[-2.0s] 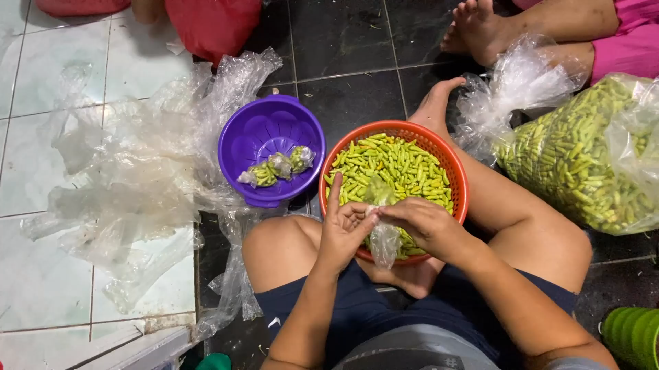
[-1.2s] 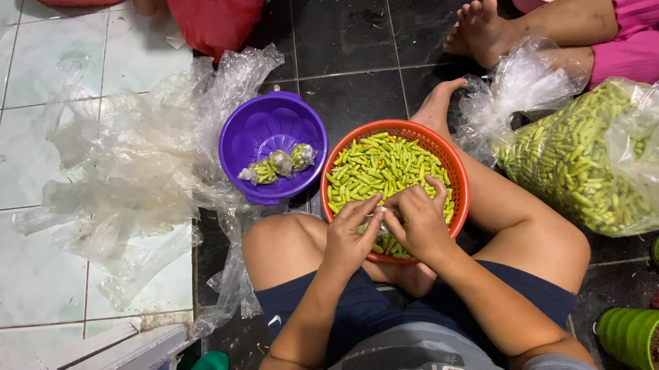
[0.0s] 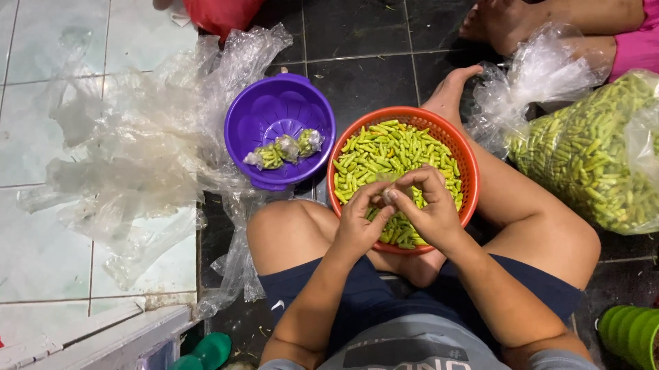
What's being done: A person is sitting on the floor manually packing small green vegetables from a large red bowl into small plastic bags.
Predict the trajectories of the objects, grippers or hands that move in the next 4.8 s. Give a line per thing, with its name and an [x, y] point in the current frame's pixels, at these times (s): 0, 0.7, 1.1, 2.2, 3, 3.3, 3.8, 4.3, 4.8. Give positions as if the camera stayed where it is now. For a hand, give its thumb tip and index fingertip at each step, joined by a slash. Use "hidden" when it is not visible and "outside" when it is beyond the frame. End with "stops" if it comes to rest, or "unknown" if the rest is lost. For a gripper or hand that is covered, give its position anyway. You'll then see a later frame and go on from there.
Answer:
small plastic bag of green chilies: [386, 192] [258, 121] [261, 140] stops
small plastic bag of green chilies: hidden hidden hidden [377, 162] [381, 181] [368, 189] [388, 195] [383, 207] [382, 209]
left hand: [395, 208]/[389, 186] [261, 132]/[257, 134] [229, 187]/[203, 187] [389, 185]/[387, 184] [383, 204]/[383, 206] [359, 190]/[364, 195] [383, 200]/[386, 202] [377, 203]/[374, 207] [376, 212]/[375, 201]
right hand: [393, 194]/[401, 185] [414, 204]/[415, 192] [408, 212]/[408, 203] [404, 195]/[407, 179] [398, 199]/[394, 186] [390, 204]/[388, 206] [405, 209]/[398, 206] [387, 220]/[391, 216] [390, 210]/[391, 206]

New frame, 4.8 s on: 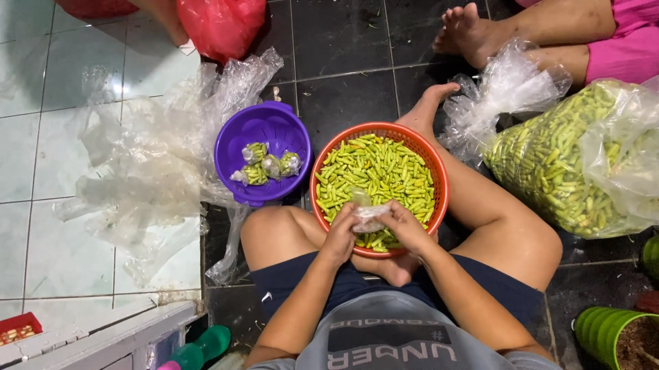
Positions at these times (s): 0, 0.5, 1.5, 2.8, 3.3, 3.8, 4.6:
small plastic bag of green chilies: [368, 215] [374, 218] [356, 209] [361, 203] stops
left hand: [361, 218]/[360, 207] [367, 223]/[368, 206] [373, 217]/[352, 190] [372, 211]/[354, 183] [374, 212]/[353, 184] [372, 215]/[354, 185] [373, 209]/[353, 183]
right hand: [376, 216]/[377, 211] [379, 218]/[385, 195] [364, 185]/[377, 157] [377, 188]/[368, 178] [383, 213]/[379, 199] [378, 206]/[371, 191] [382, 226]/[376, 181]

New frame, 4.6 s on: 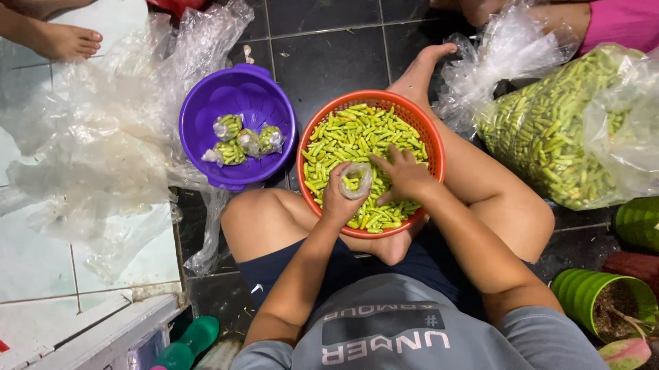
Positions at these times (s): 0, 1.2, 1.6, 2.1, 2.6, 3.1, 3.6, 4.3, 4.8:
small plastic bag of green chilies: [356, 180] [353, 184] [355, 183] [361, 181] [359, 181] [353, 186] [358, 181] [365, 161] [348, 162]
left hand: [368, 187]/[347, 160] [371, 189]/[348, 164] [372, 191]/[348, 165] [373, 194]/[353, 163] [370, 191]/[350, 162] [371, 195]/[351, 161] [372, 192]/[350, 161] [353, 165]/[349, 163] [339, 166]/[326, 161]
right hand: [377, 204]/[369, 157] [358, 182]/[351, 171] [369, 184]/[350, 176] [378, 200]/[375, 161] [382, 183]/[383, 173] [361, 192]/[355, 182] [363, 174]/[364, 151] [380, 157]/[378, 140] [377, 197]/[369, 174]

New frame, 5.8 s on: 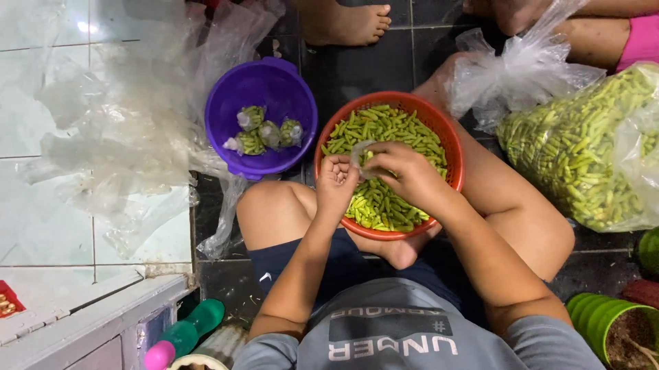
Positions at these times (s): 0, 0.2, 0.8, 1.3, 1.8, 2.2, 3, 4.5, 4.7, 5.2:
small plastic bag of green chilies: [364, 158] [363, 158] [367, 158] [368, 159] [361, 160] [366, 159] [386, 168] [416, 167] [410, 169] [375, 174]
left hand: [356, 165]/[349, 159] [355, 165]/[348, 159] [353, 165]/[347, 159] [354, 166]/[348, 160] [353, 165]/[348, 159] [355, 165]/[348, 156] [378, 163]/[366, 134] [388, 204]/[384, 191] [374, 183]/[367, 174] [366, 174]/[387, 165]
right hand: [375, 172]/[367, 169] [376, 170]/[371, 174] [372, 205]/[371, 184] [400, 185]/[397, 178] [375, 167]/[366, 162] [381, 162]/[384, 150] [402, 159]/[405, 137] [376, 175]/[377, 174] [414, 153]/[404, 163] [411, 201]/[386, 201]

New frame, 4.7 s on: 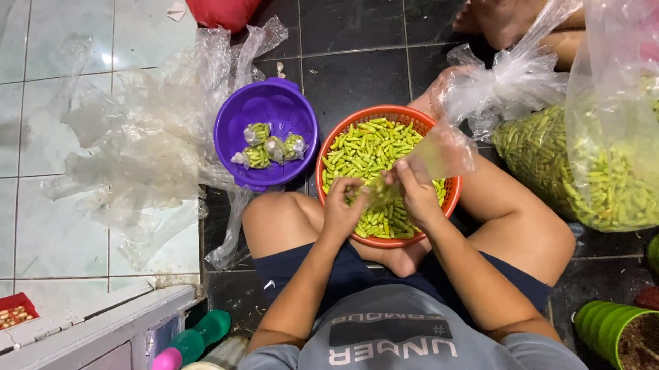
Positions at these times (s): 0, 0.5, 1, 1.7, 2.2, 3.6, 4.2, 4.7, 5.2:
small plastic bag of green chilies: [402, 177] [368, 182] [395, 228] [382, 206] [379, 203] [370, 207] [374, 187] [328, 164] [281, 128]
left hand: [369, 192]/[362, 184] [360, 183]/[381, 174] [384, 241]/[399, 201] [361, 191]/[344, 164] [373, 208]/[349, 158] [373, 205]/[367, 168] [380, 206]/[365, 170] [332, 156]/[322, 151] [286, 137]/[278, 127]
right hand: [403, 160]/[395, 171] [403, 207]/[380, 208] [386, 205]/[385, 204] [374, 202]/[376, 194] [382, 203]/[379, 185] [380, 210]/[378, 200] [382, 194]/[390, 178] [384, 189]/[383, 171] [390, 205]/[387, 191]

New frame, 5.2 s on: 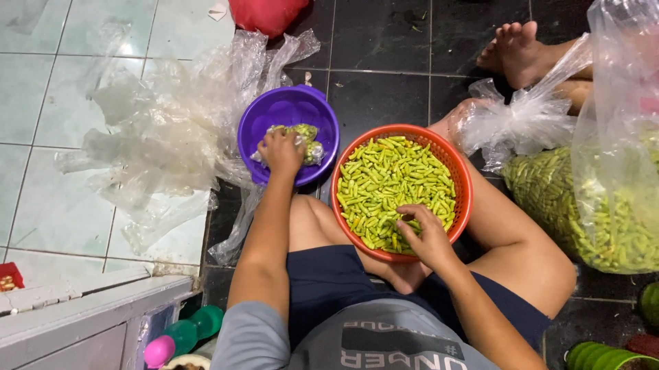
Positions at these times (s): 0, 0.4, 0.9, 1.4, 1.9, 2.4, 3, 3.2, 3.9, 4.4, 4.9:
empty clear plastic bag: hidden hidden hidden [274, 177] [366, 201] [380, 206] [401, 208] [401, 210] [388, 207] [388, 214] [390, 214]
left hand: [302, 145]/[296, 135] [255, 207]/[231, 199] [247, 214]/[246, 206] [286, 185]/[283, 181] [374, 201]/[363, 196] [383, 210]/[374, 213] [387, 229]/[389, 226] [400, 252]/[393, 219] [387, 219]/[385, 205] [379, 218]/[377, 211] [378, 224]/[372, 209]
right hand: [399, 225]/[398, 211] [398, 226]/[397, 214] [395, 233]/[394, 222] [383, 221]/[382, 207] [372, 220]/[375, 212] [382, 213]/[388, 197] [405, 195]/[414, 197] [402, 197]/[418, 195] [398, 212]/[396, 213] [390, 226]/[391, 223] [388, 229]/[396, 229]

